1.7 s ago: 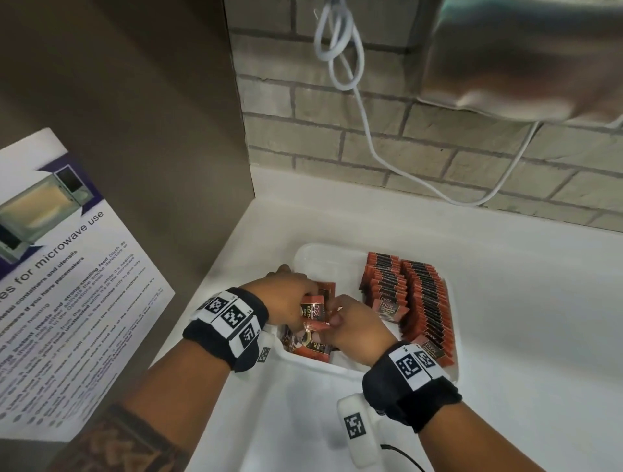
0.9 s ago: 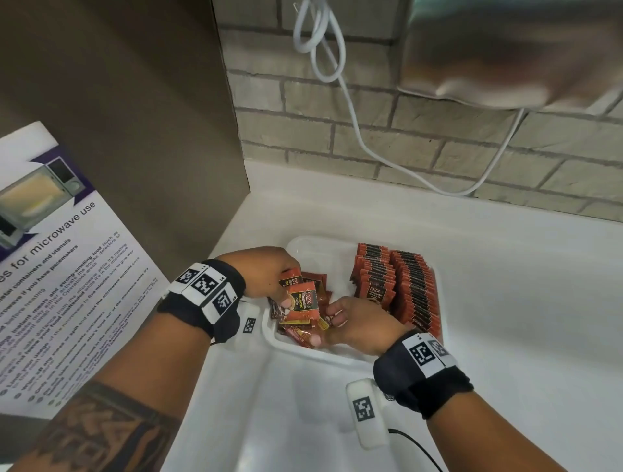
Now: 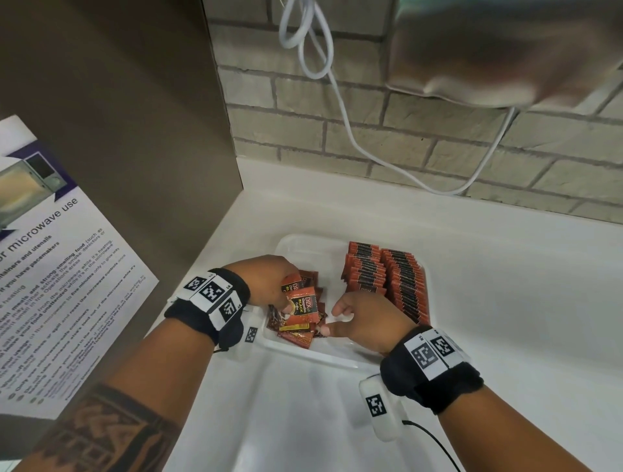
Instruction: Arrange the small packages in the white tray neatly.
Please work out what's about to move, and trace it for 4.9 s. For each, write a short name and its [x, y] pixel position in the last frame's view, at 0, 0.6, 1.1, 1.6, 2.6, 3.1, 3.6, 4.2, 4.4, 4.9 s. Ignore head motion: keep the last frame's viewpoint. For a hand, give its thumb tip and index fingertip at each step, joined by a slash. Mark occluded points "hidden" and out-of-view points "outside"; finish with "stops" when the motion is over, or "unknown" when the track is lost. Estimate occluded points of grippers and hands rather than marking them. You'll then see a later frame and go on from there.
bunch of orange coffee sachets: [301, 303] [296, 303] [308, 312] [326, 305] [326, 305] [326, 305] [326, 305] [289, 303] [286, 305] [288, 319]
left hand: [290, 311]/[295, 292] [288, 303]/[287, 287] [294, 312]/[300, 275] [358, 340]/[353, 344] [368, 331]/[377, 327] [388, 346]/[373, 340] [325, 282]/[325, 284] [278, 309]/[301, 284] [274, 316]/[293, 297] [281, 298]/[296, 285]
right hand: [319, 328]/[332, 313] [324, 334]/[334, 320] [350, 348]/[350, 324] [383, 337]/[365, 329] [407, 351]/[410, 327] [416, 339]/[417, 324] [384, 306]/[393, 307] [293, 319]/[298, 304] [293, 326]/[301, 306] [298, 316]/[301, 298]

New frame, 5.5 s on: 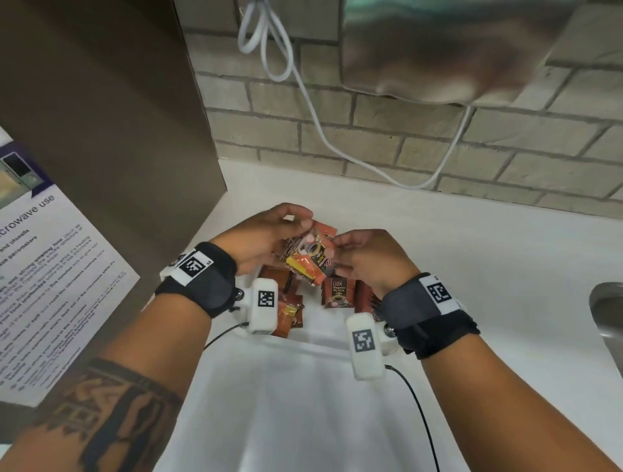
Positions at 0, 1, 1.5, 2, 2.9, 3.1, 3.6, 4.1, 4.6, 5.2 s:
bunch of orange coffee sachets: [311, 254] [271, 232] [280, 239] [285, 250] [290, 247] [292, 238] [290, 237] [289, 229] [300, 231] [287, 225]
left hand: [314, 226]/[316, 220] [301, 236]/[296, 217] [307, 239]/[296, 223] [295, 233]/[290, 230] [314, 247]/[301, 228] [307, 235]/[296, 225] [314, 240]/[305, 224] [313, 235]/[296, 218] [329, 252]/[311, 231] [316, 240]/[305, 220]
right hand: [323, 252]/[328, 247] [332, 233]/[337, 232] [348, 241]/[346, 236] [329, 238]/[332, 232] [337, 235]/[331, 223] [332, 234]/[336, 220] [312, 257]/[320, 245] [315, 243]/[326, 230] [324, 227]/[332, 219] [326, 225]/[333, 214]

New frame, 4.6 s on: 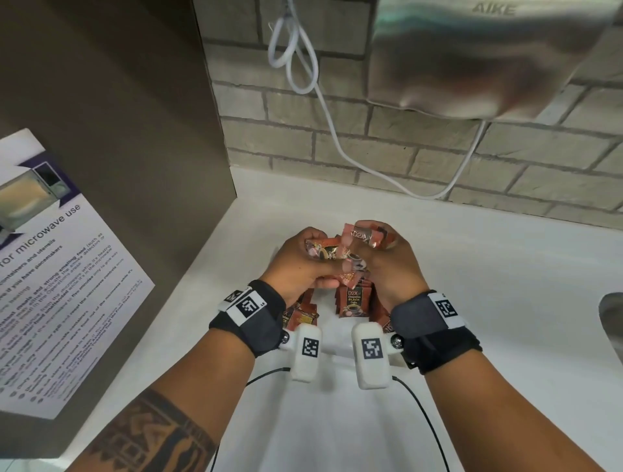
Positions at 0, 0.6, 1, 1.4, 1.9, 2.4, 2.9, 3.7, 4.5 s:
bunch of orange coffee sachets: [347, 247] [332, 242] [349, 245] [359, 237] [352, 239] [337, 239] [364, 245] [360, 252] [367, 241]
left hand: [349, 263]/[331, 241] [337, 250]/[325, 230] [329, 242]/[334, 241] [333, 238]/[331, 233] [328, 244]/[323, 242] [324, 237]/[325, 244] [342, 259]/[337, 262] [331, 257]/[334, 248] [356, 260]/[358, 237]
right hand: [345, 238]/[352, 229] [347, 235]/[352, 225] [356, 235]/[354, 228] [352, 238]/[350, 231] [346, 237]/[351, 234] [344, 241]/[364, 228] [359, 243]/[361, 231] [359, 232]/[352, 241] [356, 236]/[345, 238]

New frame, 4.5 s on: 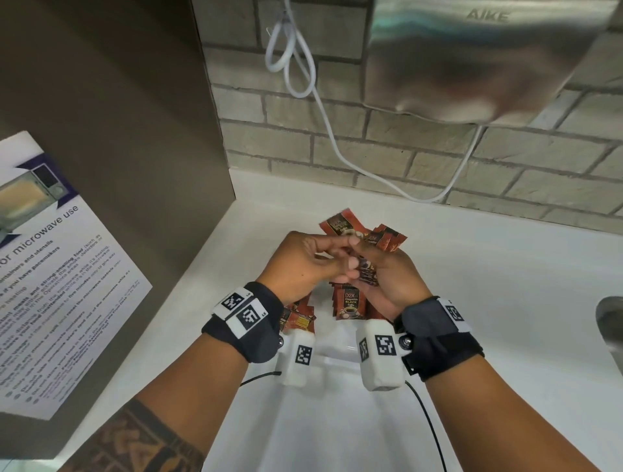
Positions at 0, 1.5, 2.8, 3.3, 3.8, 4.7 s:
bunch of orange coffee sachets: [363, 243] [346, 281] [336, 241] hidden hidden hidden
orange and black coffee sachet: hidden hidden hidden [353, 275] [355, 310] [355, 305]
left hand: [352, 262]/[355, 240] [343, 294]/[367, 250] [354, 268]/[356, 237] [341, 281]/[323, 262] [347, 338]/[337, 330] [355, 337]/[342, 324]
right hand: [352, 238]/[342, 240] [331, 266]/[325, 251] [351, 235]/[353, 231] [371, 262]/[364, 266] [363, 297]/[358, 303] [357, 299]/[359, 297]

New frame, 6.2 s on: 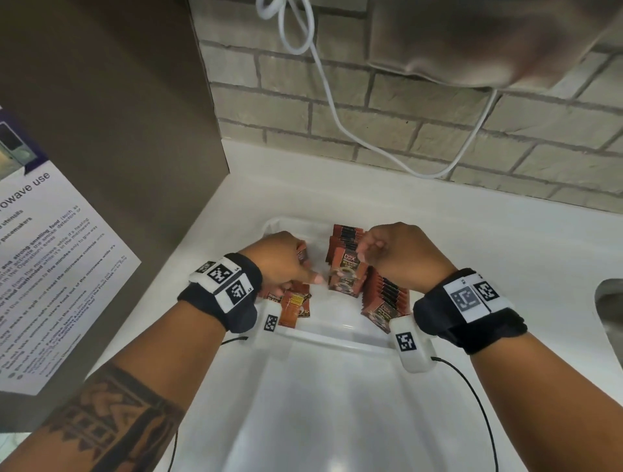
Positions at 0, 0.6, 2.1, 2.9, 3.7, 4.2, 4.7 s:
bunch of orange coffee sachets: hidden hidden [336, 252] [323, 275] [332, 282] [338, 287] [333, 261]
orange and black coffee sachet: [348, 269] [353, 286] hidden hidden hidden hidden hidden
orange and black coffee sachet: hidden hidden [340, 250] [347, 281] [356, 286] [354, 286] hidden
left hand: [322, 281]/[310, 270] [350, 315]/[339, 305] [348, 276]/[354, 267] [331, 297]/[311, 287] [348, 311]/[328, 310] [337, 305]/[334, 306] [348, 285]/[351, 276]
right hand: [368, 254]/[358, 257] [360, 284]/[353, 288] [353, 247]/[355, 244] [357, 270]/[353, 275] [359, 275]/[352, 274] [364, 265]/[356, 267] [354, 249]/[351, 249]

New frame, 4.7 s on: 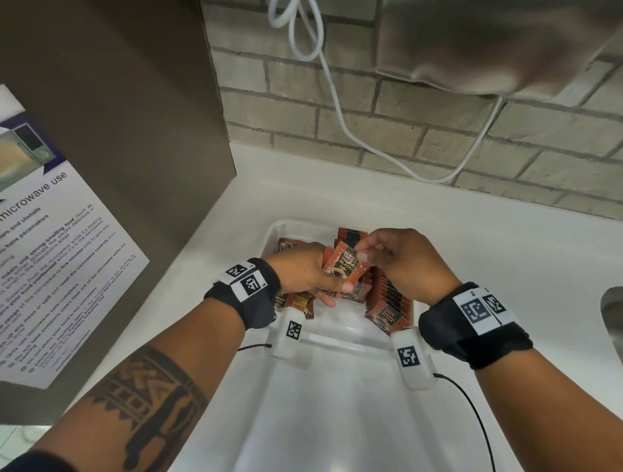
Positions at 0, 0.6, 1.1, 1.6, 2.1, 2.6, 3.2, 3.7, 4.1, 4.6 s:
bunch of orange coffee sachets: [338, 263] [325, 275] [330, 275] [336, 275] [341, 275] [339, 267] [345, 300] [348, 305] [347, 306] [346, 274]
orange and black coffee sachet: [346, 263] [353, 289] [357, 295] [359, 294] hidden hidden hidden hidden hidden hidden
orange and black coffee sachet: hidden hidden hidden hidden hidden [346, 263] [356, 297] [360, 300] [360, 300] hidden
left hand: [352, 288]/[355, 278] [339, 298]/[310, 292] [355, 322]/[329, 317] [359, 320]/[331, 317] [351, 294]/[356, 294] [347, 295]/[347, 285] [337, 321]/[334, 309] [346, 319]/[333, 314] [343, 318]/[336, 316] [346, 294]/[362, 287]
right hand: [359, 252]/[355, 252] [366, 278]/[360, 284] [360, 283]/[358, 292] [362, 281]/[359, 286] [355, 264]/[356, 266] [359, 252]/[358, 254] [360, 286]/[359, 290] [362, 284]/[360, 292] [357, 284]/[358, 284] [355, 258]/[354, 262]

